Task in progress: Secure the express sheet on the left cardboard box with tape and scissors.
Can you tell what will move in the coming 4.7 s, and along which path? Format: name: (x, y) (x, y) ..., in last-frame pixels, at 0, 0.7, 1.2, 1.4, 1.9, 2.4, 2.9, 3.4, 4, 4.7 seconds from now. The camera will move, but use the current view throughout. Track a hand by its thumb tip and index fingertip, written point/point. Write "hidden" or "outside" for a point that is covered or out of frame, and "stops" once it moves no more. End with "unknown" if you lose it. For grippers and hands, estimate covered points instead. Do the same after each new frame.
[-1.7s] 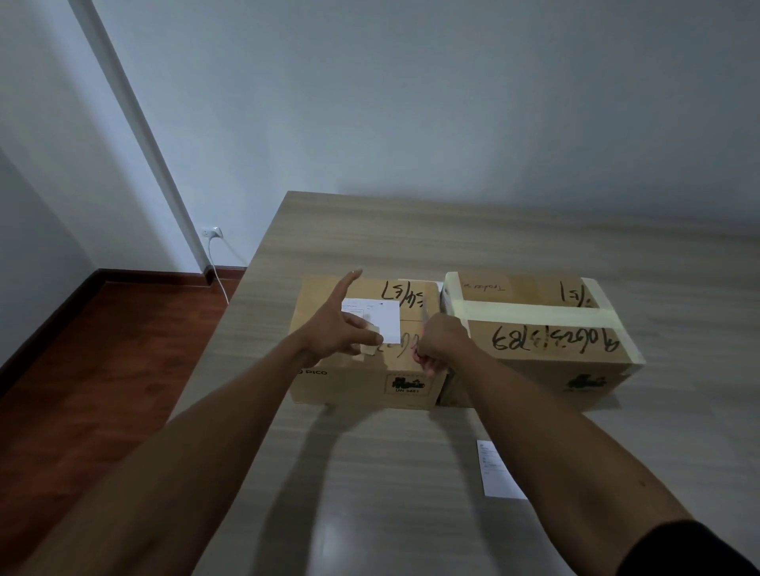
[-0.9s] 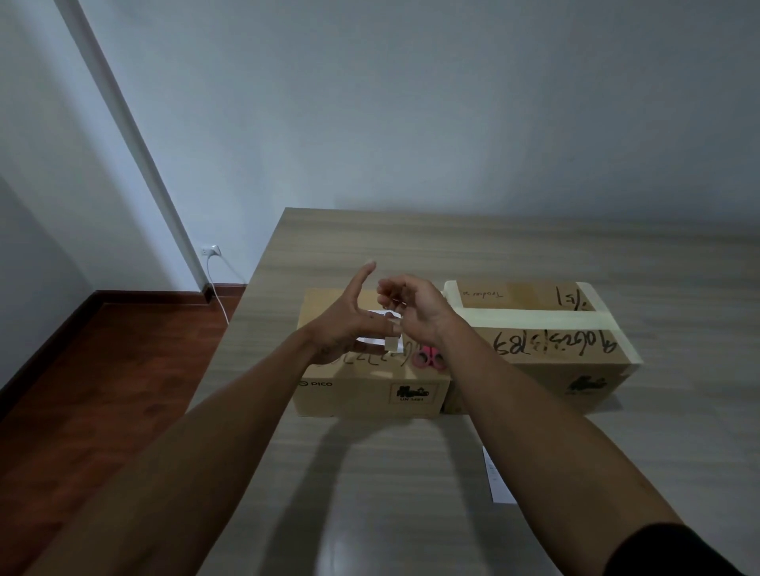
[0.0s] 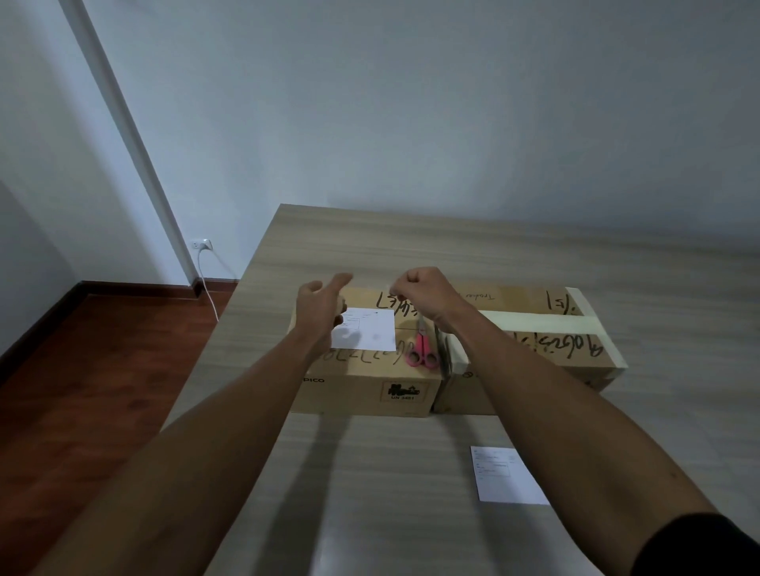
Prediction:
small roll of clear tape: (338, 311) (345, 314) hidden hidden hidden hidden hidden hidden (364, 285) (358, 311)
left hand: (349, 277)/(336, 287) (367, 289)/(364, 297) (379, 300)/(373, 306) (382, 297)/(372, 307) (378, 304)/(366, 307) (379, 306)/(361, 305) (380, 307)/(356, 298) (378, 305)/(352, 297) (378, 292)/(353, 242) (367, 322)/(354, 258)
right hand: (395, 291)/(393, 297) (388, 293)/(385, 299) (392, 298)/(406, 310) (397, 300)/(410, 300) (395, 311)/(403, 307) (396, 312)/(402, 309) (394, 311)/(401, 308) (396, 312)/(403, 311) (383, 277)/(376, 281) (376, 309)/(364, 307)

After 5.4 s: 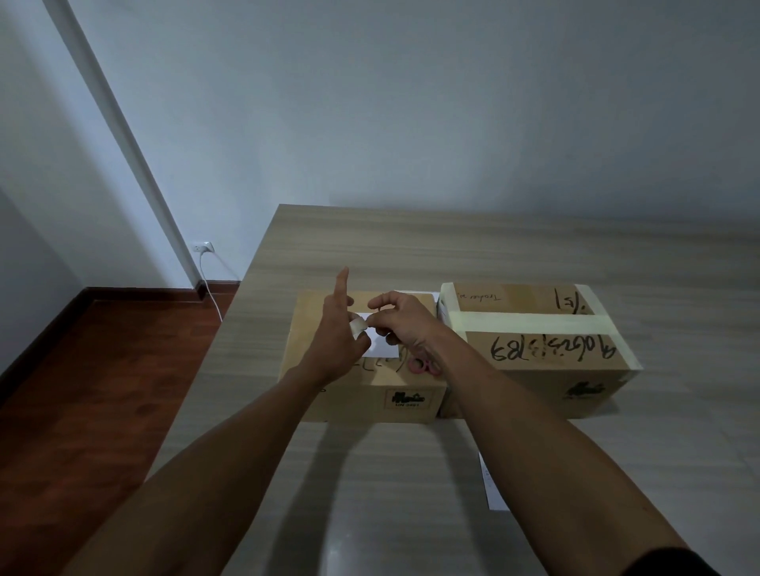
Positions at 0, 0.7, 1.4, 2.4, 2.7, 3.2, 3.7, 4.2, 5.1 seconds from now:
small roll of clear tape: (357, 327) (352, 316) (351, 314) (355, 317) (361, 314) (370, 316) (370, 317) stops
left hand: (366, 336)/(343, 272) (365, 315)/(329, 267) (351, 320)/(345, 316) (350, 322)/(351, 326) (361, 325)/(361, 311) (369, 322)/(366, 309) (370, 327)/(367, 314) (371, 329)/(368, 315) (374, 336)/(371, 323)
right hand: (370, 323)/(368, 311) (382, 331)/(368, 325) (363, 310)/(360, 306) (352, 318)/(363, 297) (367, 314)/(375, 291) (378, 317)/(380, 289) (379, 322)/(380, 294) (380, 320)/(381, 293) (380, 328)/(378, 303)

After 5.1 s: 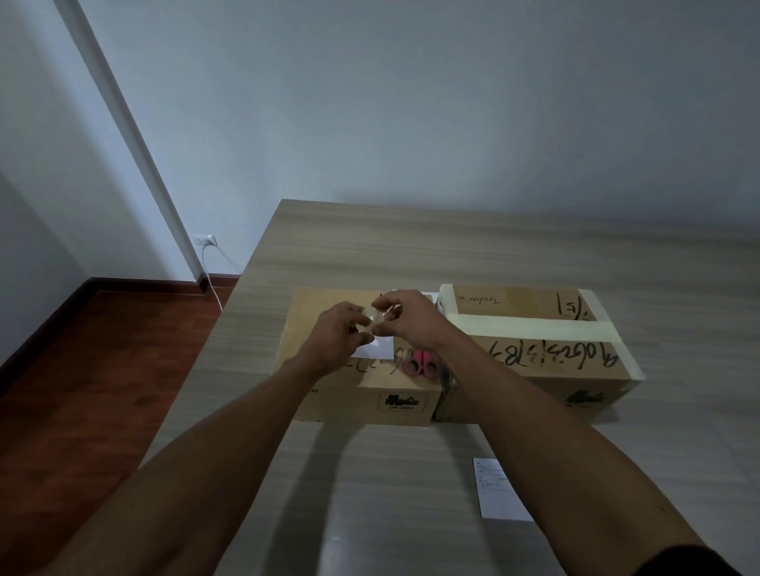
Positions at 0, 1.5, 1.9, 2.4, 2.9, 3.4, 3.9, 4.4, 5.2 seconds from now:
left hand: (368, 337)/(366, 323) (378, 338)/(385, 324) (381, 343)/(386, 330) (375, 333)/(373, 321) (367, 336)/(370, 323) (368, 338)/(372, 326) (372, 341)/(374, 327) (372, 338)/(372, 324) (382, 331)/(366, 344)
right hand: (375, 329)/(374, 304) (396, 312)/(399, 311) (400, 312)/(401, 325) (393, 313)/(392, 292) (391, 317)/(389, 296) (393, 315)/(390, 298) (392, 317)/(388, 302) (393, 311)/(383, 307) (396, 299)/(409, 312)

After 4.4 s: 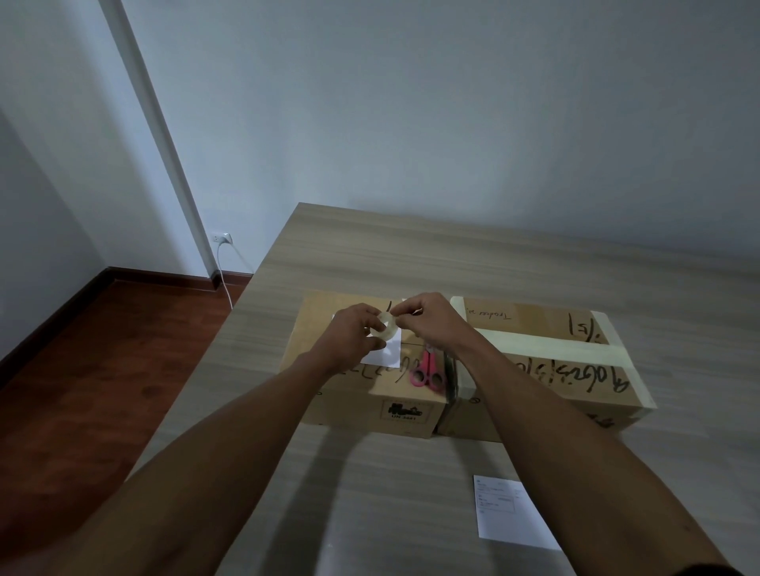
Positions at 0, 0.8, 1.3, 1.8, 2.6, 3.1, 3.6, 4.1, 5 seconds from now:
pink-handled scissors: (427, 363) (427, 363) (427, 363) (427, 363) (427, 363) (427, 363) (427, 363) (414, 359) (388, 326)
small roll of clear tape: (384, 325) (383, 330) (387, 328) (385, 329) (384, 338) (395, 338) (383, 346) (365, 359) (327, 327)
left hand: (380, 345)/(381, 331) (390, 338)/(373, 350) (397, 334)/(378, 347) (397, 334)/(384, 345) (396, 332)/(388, 305) (406, 334)/(406, 296) (391, 349)/(385, 305) (373, 354)/(366, 313) (334, 325)/(335, 285)
right hand: (402, 319)/(392, 315) (406, 308)/(418, 321) (403, 310)/(415, 326) (403, 290)/(417, 302) (403, 285)/(410, 295) (406, 281)/(417, 296) (432, 342)/(432, 345) (418, 379)/(431, 367) (396, 353)/(412, 358)

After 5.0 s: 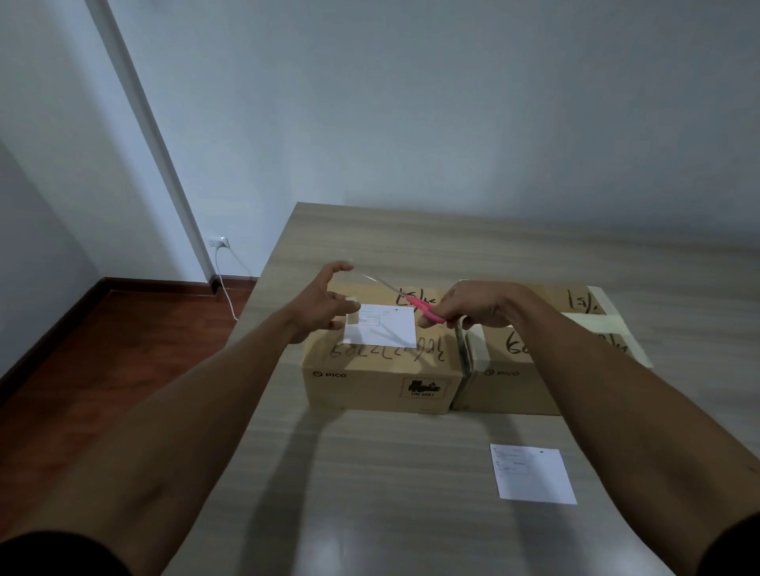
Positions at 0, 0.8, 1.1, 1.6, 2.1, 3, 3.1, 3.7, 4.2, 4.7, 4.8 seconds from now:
pink-handled scissors: (413, 302) (411, 303) (419, 309) (431, 338) (434, 347) stops
small roll of clear tape: (351, 310) (363, 312) (360, 323) (361, 322) (363, 328) (352, 343) (341, 330) (326, 297) (328, 310) (322, 324) (324, 325)
left hand: (358, 307)/(356, 271) (369, 320)/(381, 282) (369, 326)/(377, 283) (372, 322)/(361, 266) (375, 327)/(360, 268) (361, 335)/(336, 302) (341, 316)/(322, 304) (360, 298)/(324, 277) (350, 314)/(323, 289) (348, 333)/(320, 306) (348, 336)/(321, 306)
right hand: (420, 327)/(433, 333) (425, 325)/(435, 328) (428, 330)/(443, 329) (435, 350)/(432, 350) (424, 318)/(423, 319) (373, 285)/(376, 289) (377, 286)/(380, 288) (373, 296)/(375, 302) (368, 320)/(383, 323) (364, 336)/(376, 335) (362, 339)/(372, 337)

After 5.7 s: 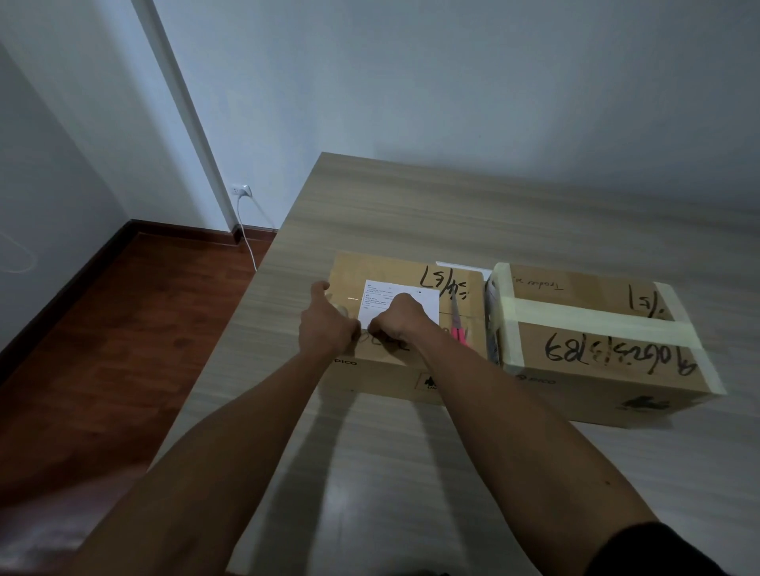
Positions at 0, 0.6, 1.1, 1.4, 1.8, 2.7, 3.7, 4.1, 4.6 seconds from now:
pink-handled scissors: (458, 330) (458, 330) (458, 330) (458, 330) (458, 330) (458, 330) (458, 330) (458, 330) (479, 353)
small roll of clear tape: (340, 311) (335, 315) (379, 301) (389, 308) (401, 308) (409, 306) (431, 316) (432, 320) (428, 310)
left hand: (356, 327)/(328, 286) (359, 326)/(325, 268) (380, 304)/(376, 261) (396, 322)/(387, 264) (408, 324)/(392, 265) (422, 296)/(413, 271) (446, 307)/(441, 282) (443, 310)/(440, 285) (438, 309)/(432, 277)
right hand: (374, 333)/(384, 327) (389, 327)/(400, 328) (409, 293)/(398, 297) (422, 299)/(409, 296) (417, 292)/(413, 297) (428, 270)/(427, 273) (438, 269)/(437, 272) (462, 284)/(459, 293) (448, 361)/(463, 349)

